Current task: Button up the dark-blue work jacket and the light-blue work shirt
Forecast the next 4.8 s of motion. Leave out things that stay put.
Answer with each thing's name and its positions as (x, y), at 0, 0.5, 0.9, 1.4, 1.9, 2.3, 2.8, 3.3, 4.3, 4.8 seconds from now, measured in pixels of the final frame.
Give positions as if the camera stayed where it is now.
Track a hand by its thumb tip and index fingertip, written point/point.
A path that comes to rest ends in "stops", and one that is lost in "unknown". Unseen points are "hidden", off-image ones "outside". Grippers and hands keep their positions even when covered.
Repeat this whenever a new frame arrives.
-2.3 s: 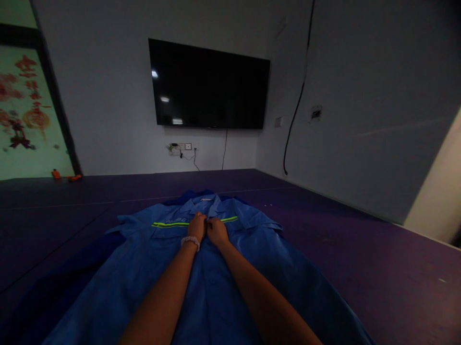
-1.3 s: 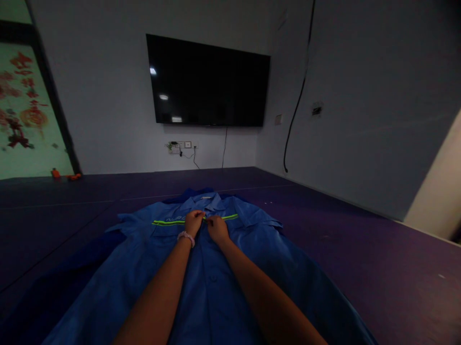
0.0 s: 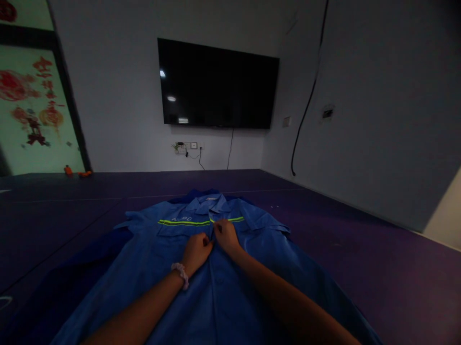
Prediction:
right hand: (216, 225)/(211, 229) (212, 243)/(209, 244) (214, 246)/(210, 243) (211, 243)/(211, 244) (213, 241)/(213, 245) (213, 241)/(213, 244) (214, 244)/(213, 245) (215, 244)/(213, 244) (214, 237)/(214, 246) (214, 236)/(215, 247)

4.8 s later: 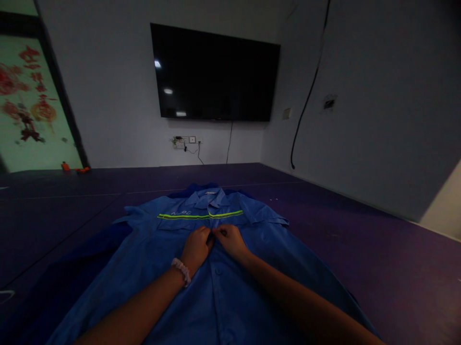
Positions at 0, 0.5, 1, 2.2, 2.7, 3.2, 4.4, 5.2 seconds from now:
left hand: (212, 237)/(212, 241) (212, 237)/(214, 240) (211, 238)/(212, 241) (211, 236)/(211, 240) (215, 233)/(209, 240) (216, 225)/(215, 244) (212, 225)/(209, 248) (213, 277)/(212, 264)
right hand: (214, 229)/(215, 240) (214, 228)/(219, 242) (215, 229)/(218, 242) (216, 226)/(217, 240) (217, 224)/(217, 238) (215, 224)/(218, 240) (225, 226)/(222, 239) (221, 278)/(219, 275)

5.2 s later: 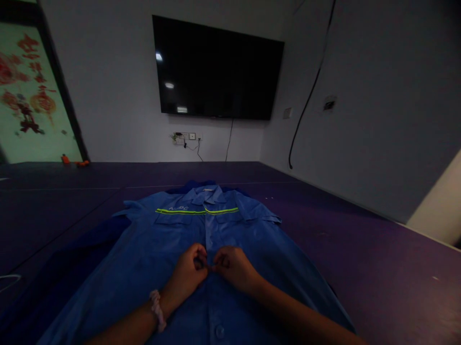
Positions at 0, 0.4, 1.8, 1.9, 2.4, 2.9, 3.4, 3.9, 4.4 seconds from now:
left hand: (207, 269)/(207, 257) (214, 265)/(204, 255) (208, 266)/(209, 269) (208, 266)/(208, 269) (209, 268)/(208, 270) (213, 266)/(210, 271) (206, 271)/(210, 268) (212, 265)/(211, 268) (218, 266)/(211, 270)

